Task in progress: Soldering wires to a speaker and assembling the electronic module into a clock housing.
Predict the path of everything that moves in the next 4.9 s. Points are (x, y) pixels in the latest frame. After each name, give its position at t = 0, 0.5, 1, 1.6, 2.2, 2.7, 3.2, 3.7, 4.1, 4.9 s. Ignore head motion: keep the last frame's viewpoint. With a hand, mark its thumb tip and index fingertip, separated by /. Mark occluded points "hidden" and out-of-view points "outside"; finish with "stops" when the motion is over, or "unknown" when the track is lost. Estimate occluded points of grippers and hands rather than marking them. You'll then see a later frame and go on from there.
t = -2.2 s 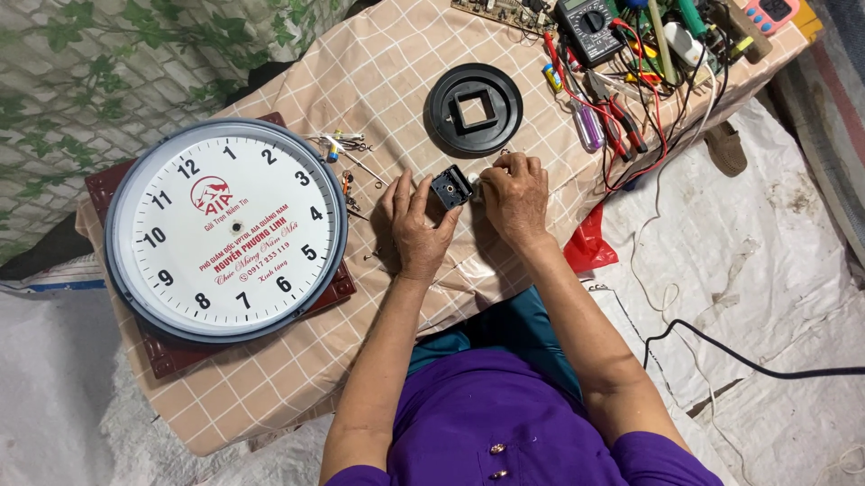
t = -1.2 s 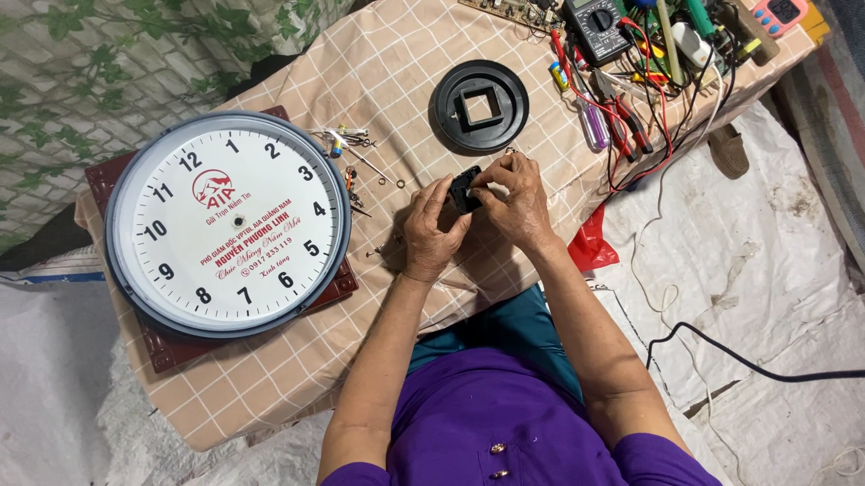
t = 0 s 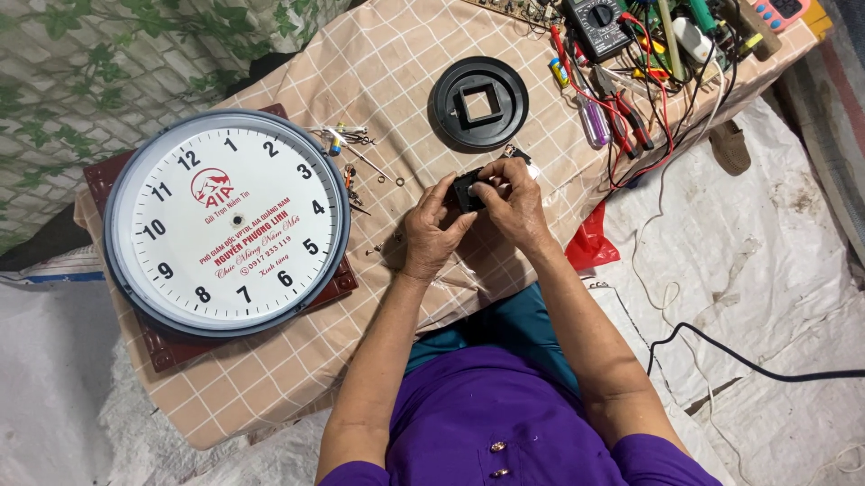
black clock movement case: (469, 189) (441, 178) (453, 183) (467, 186) (468, 186) (467, 186) (466, 188) (442, 177) (443, 178) (456, 178)
small white plastic gear: hidden (441, 178) (453, 183) (468, 188) hidden hidden hidden hidden hidden hidden
small white plastic gear: hidden (476, 173) (476, 173) (476, 173) (476, 173) (476, 173) (476, 173) (476, 173) (471, 174) (458, 179)
left hand: (478, 215)/(455, 173) (454, 200)/(416, 169) (463, 205)/(432, 169) (474, 214)/(450, 172) (474, 214)/(452, 172) (473, 210)/(448, 168) (477, 209)/(453, 168) (454, 198)/(418, 167) (457, 199)/(420, 167) (469, 203)/(439, 164)
right hand: (475, 186)/(482, 175) (495, 206)/(497, 195) (487, 196)/(487, 186) (477, 189)/(477, 180) (474, 193)/(476, 182) (468, 193)/(474, 174) (472, 195)/(473, 187) (503, 180)/(502, 171) (477, 181)/(478, 171) (471, 186)/(468, 183)

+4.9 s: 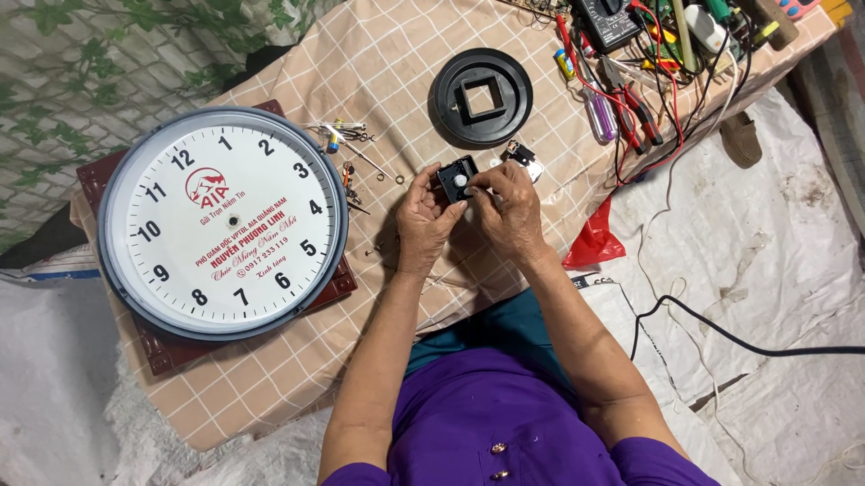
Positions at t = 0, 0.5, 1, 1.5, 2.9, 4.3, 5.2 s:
copper coil circuit module: (519, 153) (519, 153) (519, 153) (519, 153) (519, 153) (518, 160) (455, 173)
small white plastic gear: (495, 162) (495, 162) (495, 162) hidden (463, 188) (465, 188) hidden
right hand: (473, 187)/(471, 184) (477, 191)/(474, 184) (504, 181)/(494, 175) (495, 172)/(496, 159) (478, 192)/(473, 189) (518, 172)/(526, 157) (464, 190)/(471, 174)

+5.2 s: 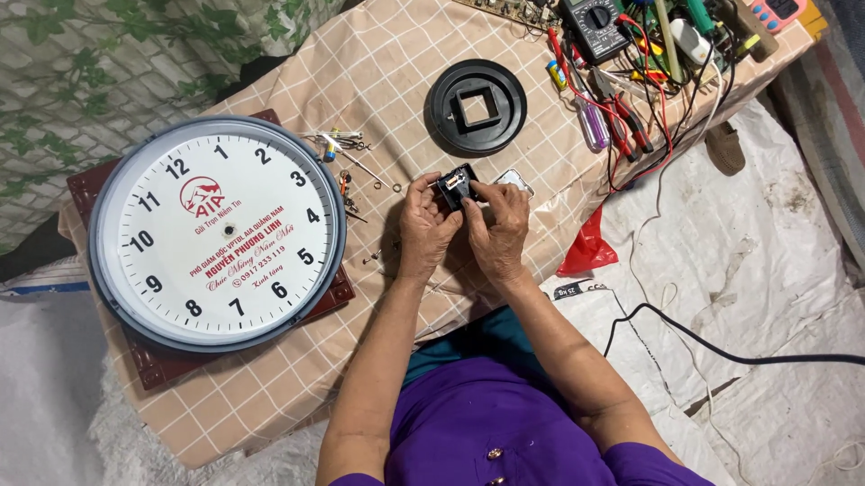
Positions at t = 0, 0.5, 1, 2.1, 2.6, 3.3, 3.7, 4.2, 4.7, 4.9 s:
left hand: (470, 213)/(440, 172) (465, 213)/(444, 173) (451, 204)/(441, 178) (457, 200)/(443, 184) (451, 194)/(440, 183) (463, 201)/(455, 179) (466, 203)/(457, 180) (465, 201)/(456, 180) (452, 195)/(442, 174) (448, 194)/(438, 174)
right hand: (463, 199)/(470, 184) (460, 199)/(469, 185) (458, 203)/(467, 190) (460, 211)/(467, 195) (474, 212)/(479, 193) (484, 207)/(490, 183) (478, 208)/(485, 190) (476, 210)/(484, 187) (540, 196)/(545, 182) (528, 198)/(529, 188)

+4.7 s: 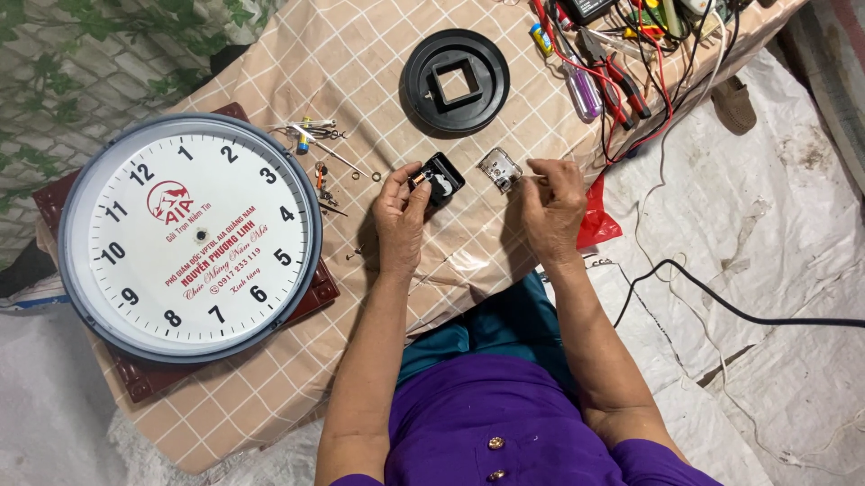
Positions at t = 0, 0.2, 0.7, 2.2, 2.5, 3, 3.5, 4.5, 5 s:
black clock movement case: (439, 178) (437, 178) (437, 179) (439, 186) (443, 189) (448, 220) (424, 304) (396, 317) (398, 262)
copper coil circuit module: (426, 178) (423, 179) (423, 179) (429, 185) (432, 187) (437, 218) (413, 303) (384, 316) (386, 264)
clear plastic movement cover: (500, 169) (498, 168) (496, 166) (490, 169) (484, 161) stops
left hand: (431, 185)/(419, 164) (426, 185)/(415, 164) (427, 185)/(417, 164) (436, 196)/(423, 166) (441, 198)/(428, 168) (444, 233)/(433, 199) (424, 315)/(414, 283) (393, 331)/(380, 299) (396, 278)/(381, 245)
right hand: (526, 178)/(529, 163) (513, 181)/(513, 171) (503, 176)/(507, 175) (525, 160)/(520, 154) (526, 162)/(525, 146) (497, 174)/(492, 170) (384, 220)/(375, 209) (310, 181)/(308, 182) (395, 186)/(394, 175)

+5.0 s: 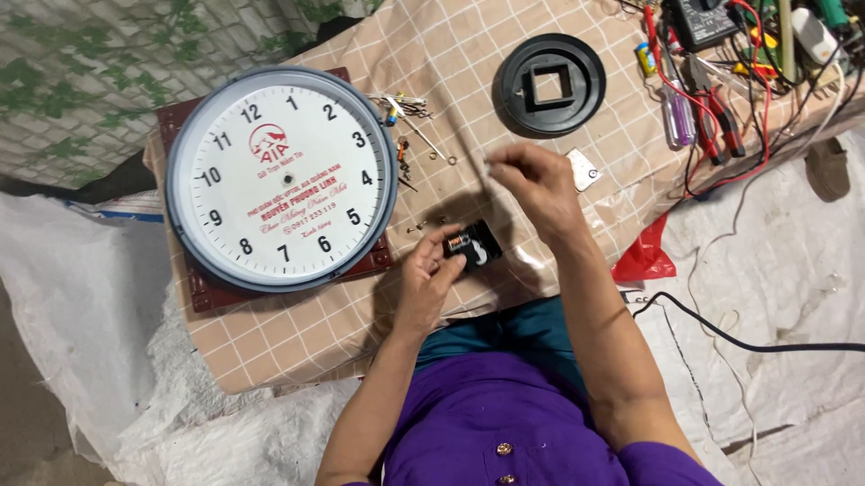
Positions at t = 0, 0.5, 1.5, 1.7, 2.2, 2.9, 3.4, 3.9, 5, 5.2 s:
black clock movement case: (472, 246) (495, 212) (515, 213) (518, 208) (544, 162) (542, 153) (543, 152) (532, 154) (515, 151) (512, 152)
copper coil circuit module: (459, 244) (484, 212) (504, 213) (507, 209) (533, 162) (535, 156) (535, 154) (569, 142) (559, 153) (558, 151)
left hand: (467, 260)/(458, 225) (486, 227)/(476, 196) (511, 231)/(499, 199) (512, 227)/(501, 190) (532, 173)/(533, 139) (536, 170)/(536, 137) (535, 168)/(535, 136) (517, 168)/(518, 135) (502, 168)/(502, 132) (496, 168)/(496, 133)
right hand: (486, 172)/(487, 161) (518, 227)/(521, 219) (545, 220)/(539, 214) (558, 214)/(543, 207) (548, 177)/(558, 164) (543, 172)/(551, 161) (541, 169)/(554, 159) (570, 151)/(583, 144) (574, 170)/(585, 156) (561, 164)/(569, 148)

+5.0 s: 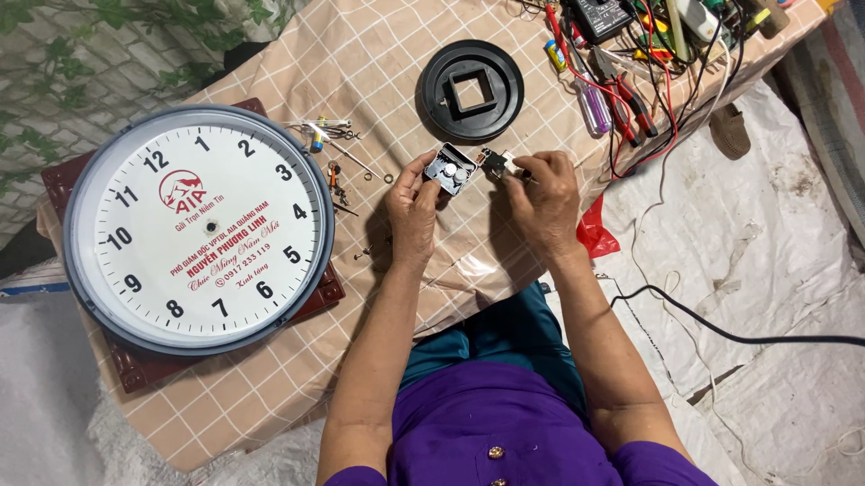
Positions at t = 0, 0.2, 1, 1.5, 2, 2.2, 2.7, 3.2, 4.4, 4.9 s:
copper coil circuit module: (493, 163) (491, 162) (486, 187) (490, 192) (492, 193) (491, 193) (478, 194) (483, 192) (493, 192) (493, 192)
clear plastic movement cover: (512, 166) (512, 166) (512, 166) (512, 166) (512, 166) (512, 166) (512, 166) (512, 166) (520, 178) (538, 170)
left hand: (439, 187)/(433, 152) (433, 188)/(428, 154) (440, 186)/(434, 152) (453, 191)/(451, 158) (454, 193)/(453, 159) (452, 193)/(451, 159) (453, 192)/(452, 158) (451, 189)/(444, 158) (428, 181)/(416, 153) (435, 183)/(425, 152)
right hand: (510, 178)/(518, 163) (497, 174)/(501, 158) (499, 189)/(504, 184) (476, 190)/(483, 179) (480, 187)/(485, 180) (482, 187)/(487, 179) (470, 194)/(471, 185) (491, 193)/(487, 182) (516, 201)/(531, 167) (540, 183)/(557, 157)

